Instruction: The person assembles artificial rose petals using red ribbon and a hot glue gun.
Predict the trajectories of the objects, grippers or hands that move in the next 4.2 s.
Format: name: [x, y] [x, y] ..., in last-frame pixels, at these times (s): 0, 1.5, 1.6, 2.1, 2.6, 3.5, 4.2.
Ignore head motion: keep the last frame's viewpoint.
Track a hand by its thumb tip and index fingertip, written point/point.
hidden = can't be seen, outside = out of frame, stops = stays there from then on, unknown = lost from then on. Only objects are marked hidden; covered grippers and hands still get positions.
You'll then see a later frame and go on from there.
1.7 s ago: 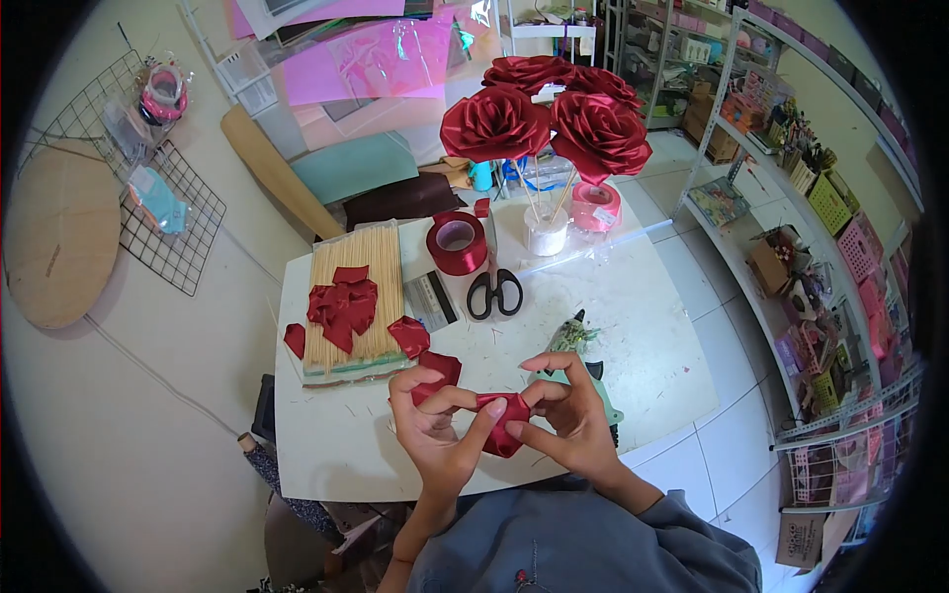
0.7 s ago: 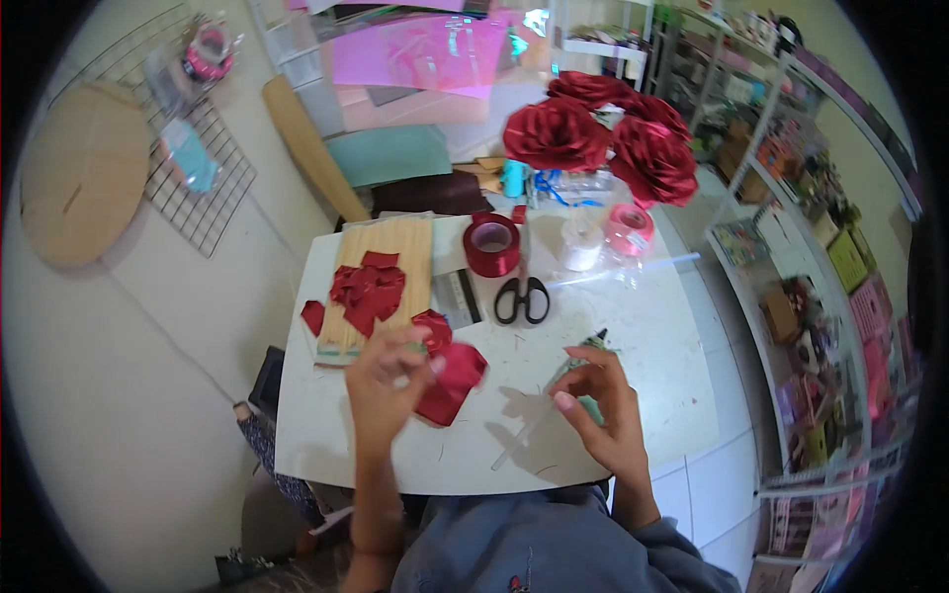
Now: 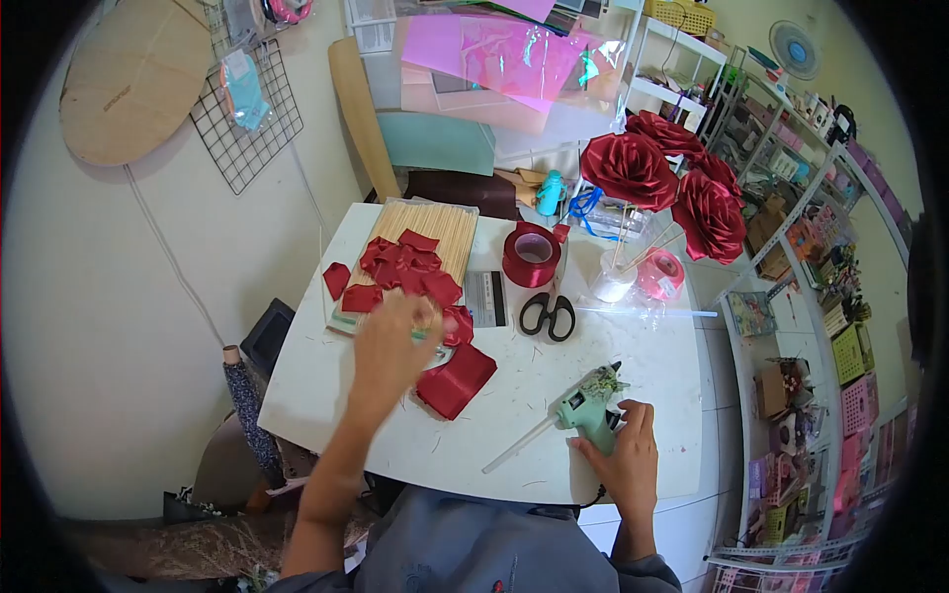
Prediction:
mint green hot glue gun: [589, 411] [646, 414] [640, 419] [607, 430] [602, 431] [608, 427] [587, 443]
red satin ribbon piece: hidden [422, 351] [443, 355] [535, 389] [539, 392] [541, 394] [509, 357]
left hand: [449, 329]/[424, 317] [435, 350]/[421, 307] [453, 352]/[429, 311] [536, 394]/[538, 358] [544, 400]/[547, 362] [548, 398]/[551, 364] [510, 374]/[493, 329]
right hand: [582, 442]/[624, 406] [612, 438]/[596, 415] [602, 440]/[591, 417] [571, 449]/[569, 433] [566, 449]/[570, 439] [574, 444]/[575, 436] [549, 463]/[563, 443]

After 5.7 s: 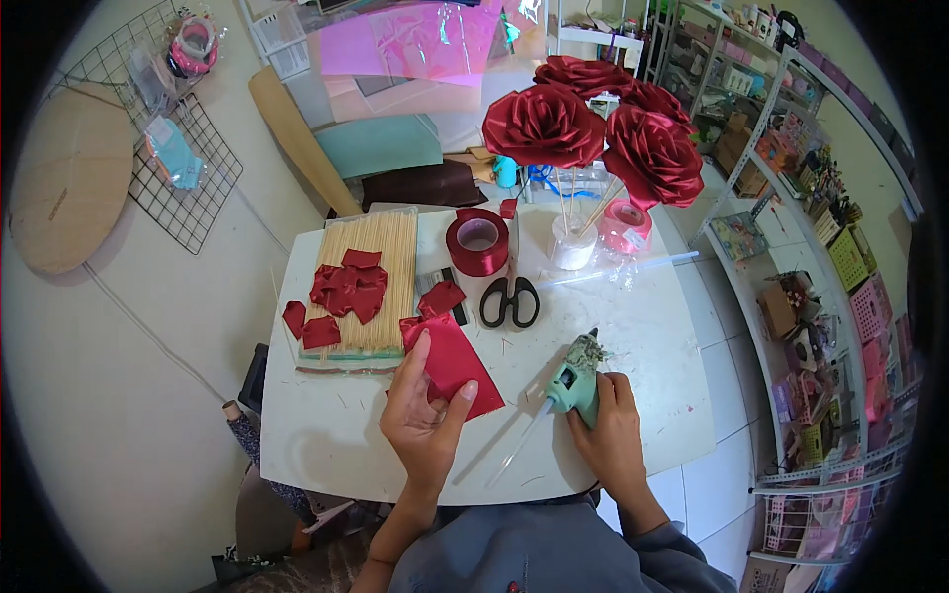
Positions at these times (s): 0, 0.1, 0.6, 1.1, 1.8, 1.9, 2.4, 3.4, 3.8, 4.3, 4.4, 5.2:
red satin ribbon piece: [457, 369] [457, 371] [533, 417] [545, 434] [540, 439] [540, 439] [541, 441] [536, 430] stops
left hand: [468, 384]/[423, 334] [467, 385]/[425, 334] [526, 424]/[521, 375] [541, 441]/[542, 389] unknown
right hand: [575, 412]/[597, 375] [576, 413]/[599, 374] [590, 412]/[604, 384] [572, 424]/[578, 410] [575, 444]/[563, 419] [575, 444]/[563, 420] [571, 443]/[558, 421] [540, 412]/[575, 371] [541, 412]/[570, 370] [542, 411]/[540, 409] [541, 412]/[539, 407] [555, 413]/[548, 410]

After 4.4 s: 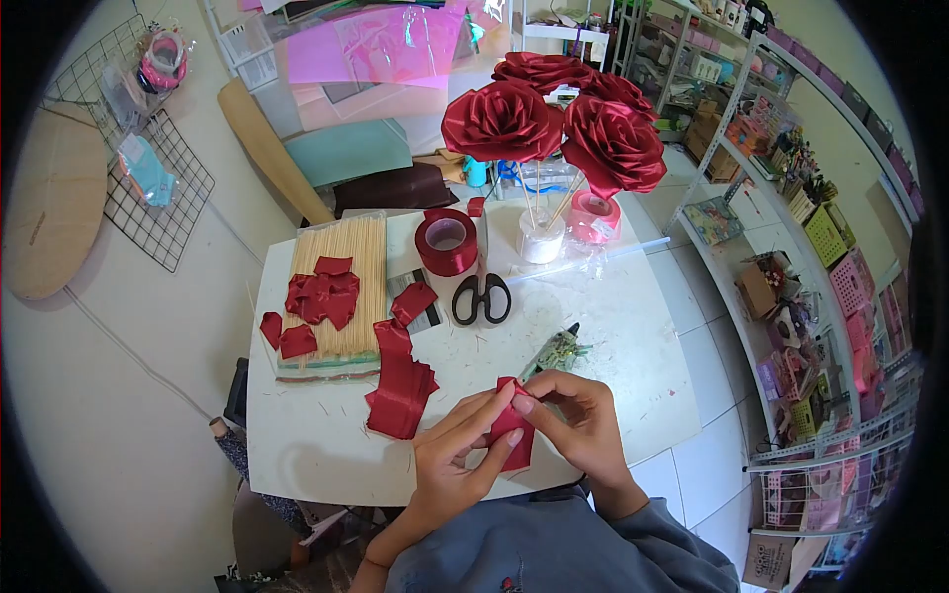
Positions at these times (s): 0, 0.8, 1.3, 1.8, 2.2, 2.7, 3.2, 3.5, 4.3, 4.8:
red satin ribbon piece: [513, 423] [514, 422] [515, 424] [515, 424] [496, 421] [504, 424] [500, 413] [493, 404] [494, 404] [484, 394]
left hand: [511, 433]/[509, 382] [510, 434]/[508, 383] [512, 434]/[511, 385] [519, 430]/[518, 385] [497, 430]/[481, 364] [502, 429]/[486, 373] [498, 422]/[480, 372] [492, 418]/[470, 368] [494, 433]/[475, 370] [488, 418]/[445, 360]
right hand: [517, 405]/[515, 401] [530, 405]/[524, 403] [529, 412]/[526, 408] [525, 407]/[522, 403] [541, 429]/[539, 405] [528, 463]/[530, 450] [521, 455]/[525, 439] [510, 444]/[513, 428] [507, 439]/[531, 410] [509, 411]/[503, 423]

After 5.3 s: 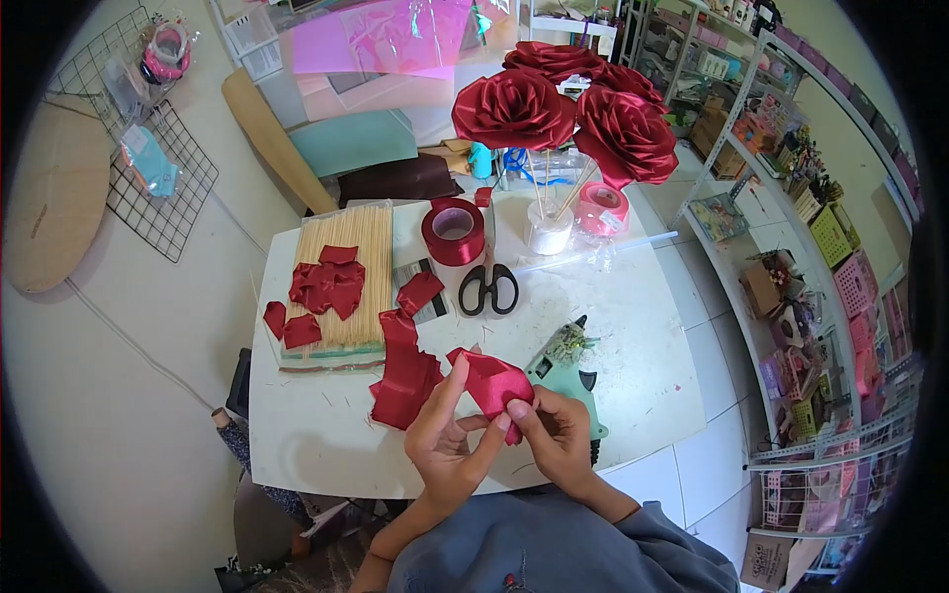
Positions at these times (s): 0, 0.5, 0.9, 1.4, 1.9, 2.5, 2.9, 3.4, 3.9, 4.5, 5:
mint green hot glue gun: [564, 372] [564, 372] [564, 372] [564, 372] [564, 372] [564, 372] [564, 372] [564, 372] [564, 372] [556, 372] [570, 398]
red satin ribbon piece: [497, 390] [499, 391] [495, 391] [505, 395] [506, 396] [507, 396] [487, 409] [496, 408] [492, 409] [473, 376] [461, 384]
left hand: [503, 415]/[463, 355] [506, 418]/[465, 356] [499, 417]/[454, 355] [510, 421]/[468, 358] [509, 422]/[466, 358] [510, 424]/[470, 360] [491, 414]/[446, 340] [483, 409]/[437, 340] [490, 416]/[479, 361] [476, 394]/[459, 352] [463, 396]/[447, 357]
right hand: [509, 405]/[514, 427] [526, 404]/[502, 420] [563, 419]/[505, 412] [519, 414]/[500, 424] [520, 415]/[499, 428] [521, 408]/[507, 416] [521, 412]/[521, 417] [523, 408]/[524, 407] [510, 414]/[512, 375] [563, 411]/[588, 370] [552, 436]/[542, 406]

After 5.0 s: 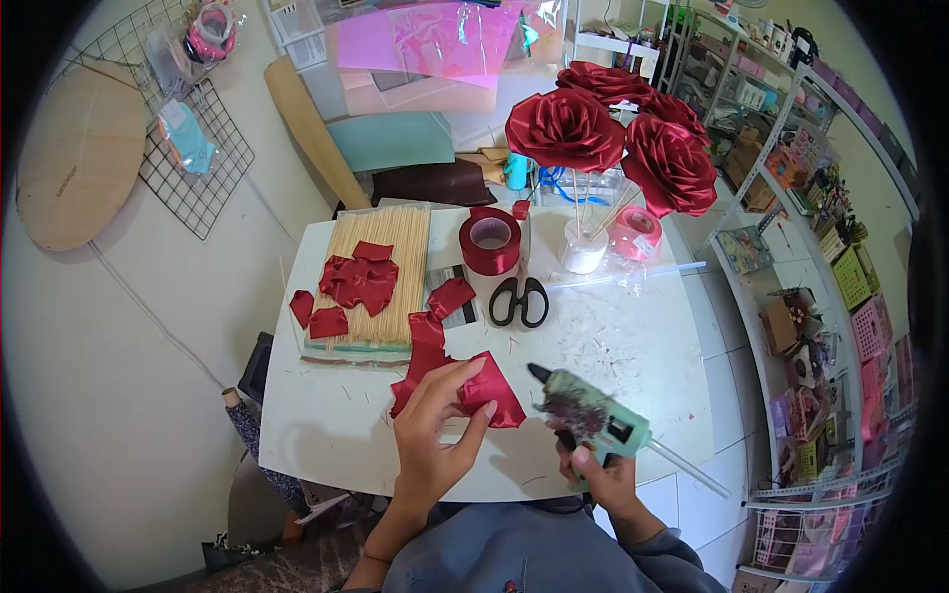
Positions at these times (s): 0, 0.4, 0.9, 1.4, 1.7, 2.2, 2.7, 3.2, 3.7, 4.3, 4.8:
mint green hot glue gun: [593, 415] [575, 434] [575, 435] [601, 419] [575, 445] [568, 442] [573, 392] [561, 386] stops
red satin ribbon piece: [488, 391] [492, 395] [494, 396] [493, 398] [473, 391] [474, 392] [476, 398] [517, 435] [530, 452] stops
left hand: [488, 404]/[478, 364] [495, 411]/[491, 372] [497, 414]/[496, 373] [486, 411]/[481, 368] [471, 402]/[452, 358] [473, 404]/[454, 360] [461, 402]/[442, 354] [503, 421]/[499, 386] [514, 432]/[530, 416] [517, 431]/[511, 396] [516, 430]/[482, 387]
right hand: [569, 451]/[562, 421] [545, 470]/[550, 432] [544, 466]/[549, 438] [568, 450]/[567, 426] [546, 476]/[552, 450] [541, 472]/[553, 452] [571, 427]/[593, 392] [581, 425]/[584, 390] [541, 430]/[545, 409] [537, 432]/[541, 417] [536, 427]/[546, 394]

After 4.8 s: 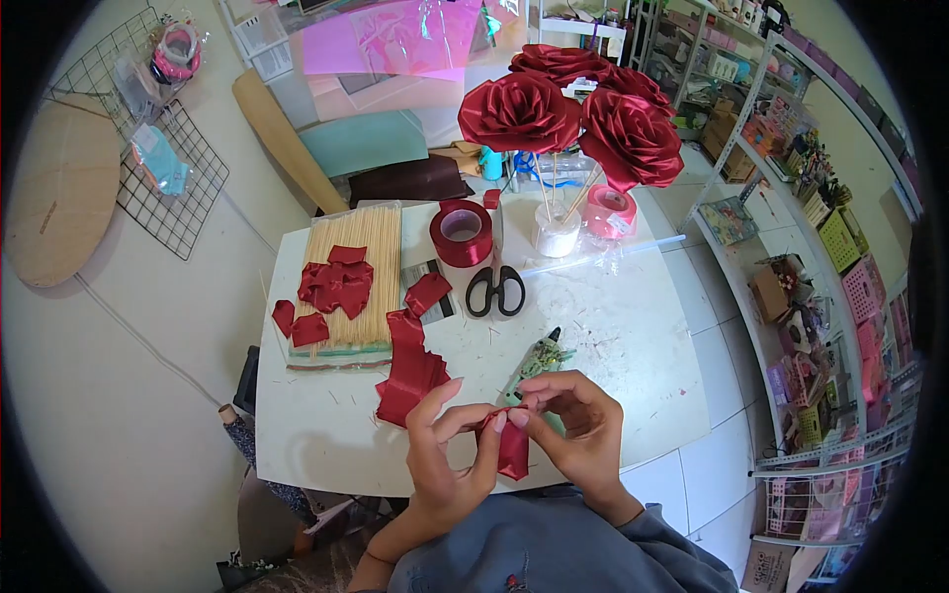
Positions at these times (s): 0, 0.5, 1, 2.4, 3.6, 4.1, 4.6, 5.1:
red satin ribbon piece: [507, 443] [506, 442] [501, 444] [497, 442] [499, 444] [472, 426] [473, 422] [483, 421]
left hand: [497, 421]/[455, 380] [500, 425]/[454, 375] [492, 421]/[446, 379] [478, 415]/[452, 385] [480, 421]/[446, 398] [440, 405]/[395, 379] [420, 402]/[365, 383] [436, 415]/[368, 385]
right hand: [516, 416]/[523, 382] [519, 418]/[525, 380] [511, 413]/[517, 422] [499, 433]/[511, 433] [532, 405]/[535, 404] [636, 365]/[642, 364] [497, 451]/[518, 382] [521, 429]/[537, 393]

